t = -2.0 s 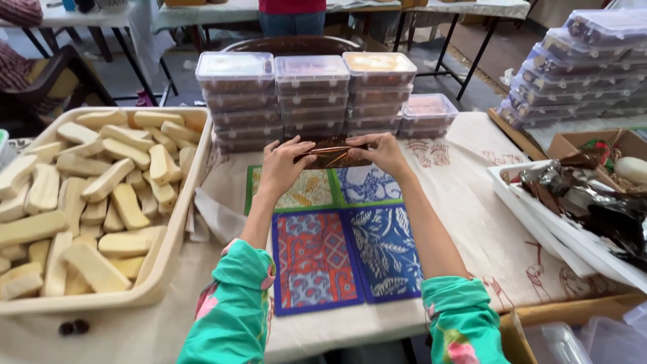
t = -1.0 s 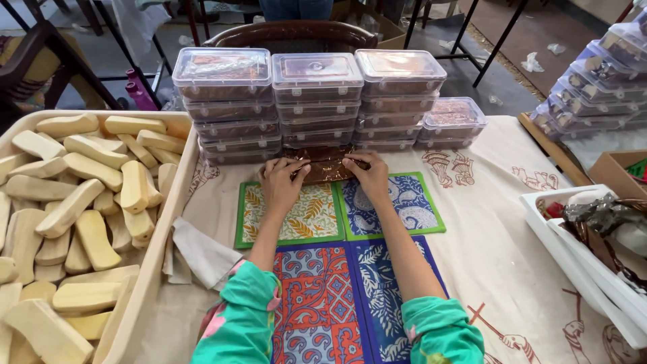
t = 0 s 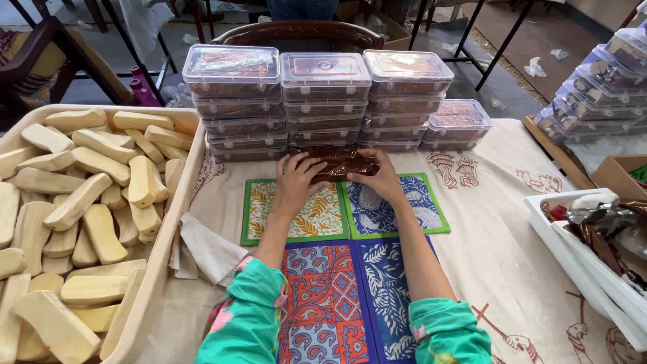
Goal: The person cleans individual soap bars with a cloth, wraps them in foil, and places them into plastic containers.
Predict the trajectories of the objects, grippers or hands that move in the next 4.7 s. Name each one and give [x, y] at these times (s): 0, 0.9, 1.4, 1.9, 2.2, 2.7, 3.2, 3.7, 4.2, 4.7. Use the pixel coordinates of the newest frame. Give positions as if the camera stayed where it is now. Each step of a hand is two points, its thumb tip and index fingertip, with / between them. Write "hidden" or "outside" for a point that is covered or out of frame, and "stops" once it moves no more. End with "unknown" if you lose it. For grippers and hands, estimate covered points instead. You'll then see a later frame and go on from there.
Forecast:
brown foil-wrapped soap bar: [336, 165] [351, 159] [326, 174] stops
clear plastic container with hinged lid: hidden hidden hidden hidden hidden hidden [517, 242] [327, 190] [347, 202] [323, 193]
left hand: [328, 183]/[322, 162] [336, 149]/[342, 152] unknown
right hand: [351, 172]/[361, 152] [329, 181]/[340, 153] [320, 195]/[337, 164] [321, 194]/[336, 166] [326, 196]/[335, 174] [319, 203]/[330, 177] [332, 190]/[340, 173] [364, 178]/[361, 163] [359, 183]/[365, 176] [356, 195]/[358, 173]

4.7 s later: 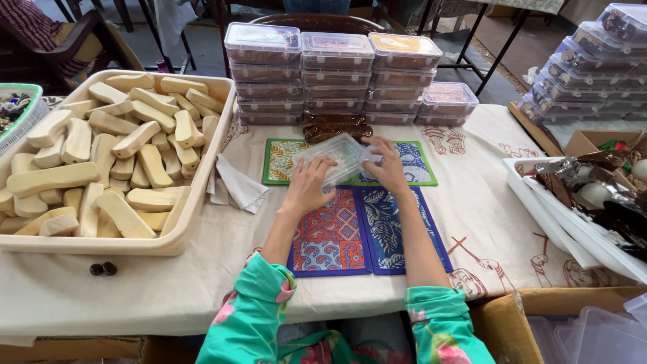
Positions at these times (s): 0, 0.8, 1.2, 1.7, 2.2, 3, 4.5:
clear plastic container with hinged lid: [334, 160] [347, 161] [347, 162] [345, 165] [338, 168] stops
left hand: [332, 186]/[335, 166] [329, 165]/[324, 150] [334, 167]/[325, 142] [325, 159]/[322, 148] [324, 162]/[322, 150] [329, 167]/[323, 148] [336, 162]/[308, 144]
right hand: [362, 162]/[364, 143] [364, 157]/[365, 137] [364, 150]/[365, 140] [356, 176]/[357, 146] [359, 165]/[358, 150] [364, 159]/[363, 151] [373, 143]/[365, 138]

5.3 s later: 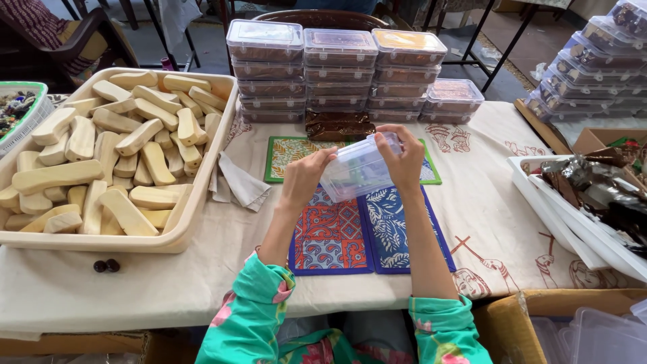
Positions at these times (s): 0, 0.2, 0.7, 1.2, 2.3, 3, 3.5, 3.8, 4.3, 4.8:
clear plastic container with hinged lid: [358, 168] [357, 167] [349, 164] [344, 173] [351, 173] [347, 171] [348, 171] [345, 170] [343, 157] [350, 168]
white cloth: [240, 181] [240, 181] [240, 181] [240, 181] [230, 177] [250, 157] [297, 171] [270, 146] [365, 181] [335, 177]
left hand: [335, 157]/[333, 147] [328, 154]/[327, 151] [326, 148]/[324, 147] [320, 142]/[320, 141] [264, 165]/[258, 149] [284, 155]/[276, 130] [304, 156]/[288, 150] [292, 138]/[282, 137] [355, 149]/[347, 146] [315, 145]/[306, 134]
right hand: [378, 134]/[379, 129] [378, 133]/[379, 128] [371, 158]/[382, 115] [370, 176]/[375, 124] [378, 145]/[384, 143] [375, 145]/[390, 150] [379, 145]/[391, 147] [375, 146]/[388, 156] [385, 142]/[374, 151] [341, 177]/[339, 170]

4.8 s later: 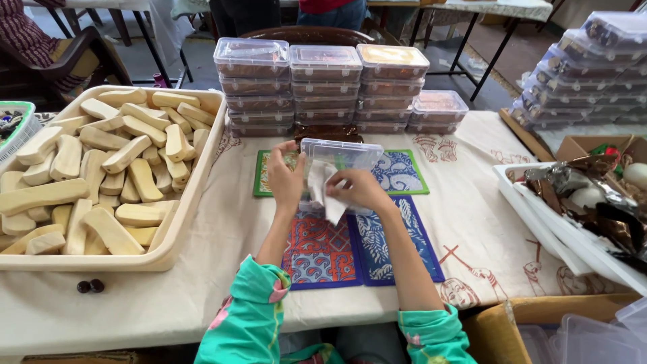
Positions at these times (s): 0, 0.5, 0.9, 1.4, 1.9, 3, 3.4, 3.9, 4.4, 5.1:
white cloth: [327, 189] [328, 196] [335, 203] [349, 185] [326, 198] [325, 186] [344, 195] [322, 184] [332, 189] [321, 184]
left hand: [306, 158]/[297, 147] [311, 173]/[311, 162] [318, 163]/[302, 154] [310, 172]/[303, 165] [308, 176]/[305, 155] [312, 176]/[307, 157] [311, 176]/[306, 158] [310, 175]/[306, 157] [313, 173]/[307, 156] [325, 169]/[311, 168]
right hand: [333, 189]/[331, 182] [341, 197]/[333, 190] [348, 203]/[334, 197] [359, 185]/[357, 180] [324, 189]/[318, 188] [338, 184]/[331, 181] [358, 193]/[350, 190] [331, 177]/[325, 176] [342, 191]/[341, 186] [326, 181]/[324, 171]

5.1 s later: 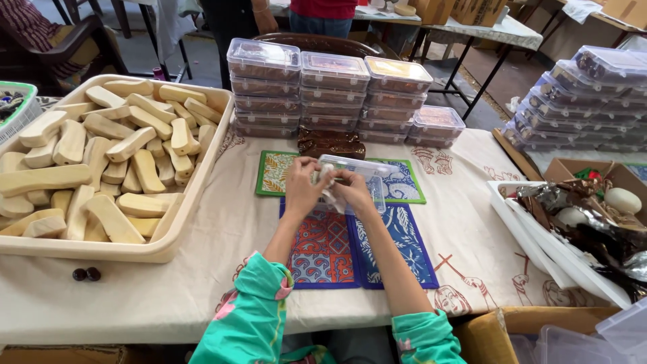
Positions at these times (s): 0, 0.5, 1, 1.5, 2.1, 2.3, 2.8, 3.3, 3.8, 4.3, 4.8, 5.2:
brown foil-wrapped soap bar: [332, 149] [332, 149] [332, 149] [332, 149] [333, 139] [334, 139] [331, 137] [292, 117] [349, 161] stops
clear plastic container with hinged lid: [352, 185] [306, 178] [323, 185] [336, 186] [344, 181] [346, 179] [346, 180] [350, 175] [355, 178] [355, 178] [355, 178] [348, 184]
white cloth: [330, 187] [277, 172] [264, 177] [243, 210] stops
left hand: [332, 173]/[318, 171] [269, 144]/[261, 155] [239, 147]/[241, 151] [277, 151]/[275, 138] [327, 143]/[322, 133] [328, 150]/[323, 137] [324, 152]/[318, 130] [289, 130]/[272, 124] [341, 170]/[325, 157] [343, 168]/[330, 153] [340, 167]/[334, 152] [325, 174]/[323, 173]
right hand: [330, 185]/[329, 175] [330, 184]/[328, 174] [352, 190]/[349, 163] [361, 190]/[363, 167] [374, 189]/[377, 157] [376, 190]/[379, 158] [375, 191]/[378, 159] [374, 179]/[371, 155] [361, 164]/[349, 165] [361, 161]/[348, 160] [360, 161]/[352, 158] [365, 159]/[357, 158]

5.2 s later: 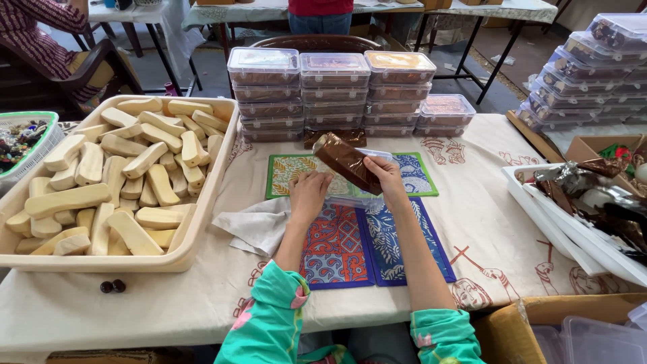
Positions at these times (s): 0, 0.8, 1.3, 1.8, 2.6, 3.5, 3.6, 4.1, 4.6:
brown foil-wrapped soap bar: [348, 164] [338, 181] [348, 189] [351, 192] [352, 191] [353, 192] [354, 191] [354, 192] [342, 193]
left hand: [330, 177]/[328, 176] [307, 175]/[308, 166] [349, 189]/[347, 182] [346, 189]/[345, 184] [343, 186]/[341, 185] [346, 187]/[344, 186] [346, 187]/[344, 186] [346, 186]/[344, 183] [324, 188]/[326, 178]
right hand: [368, 159]/[361, 158] [355, 174]/[353, 169] [355, 182]/[353, 178] [358, 180]/[352, 170] [369, 180]/[362, 175] [375, 183]/[366, 177] [372, 175]/[366, 170] [343, 208]/[349, 183] [346, 209]/[352, 186]

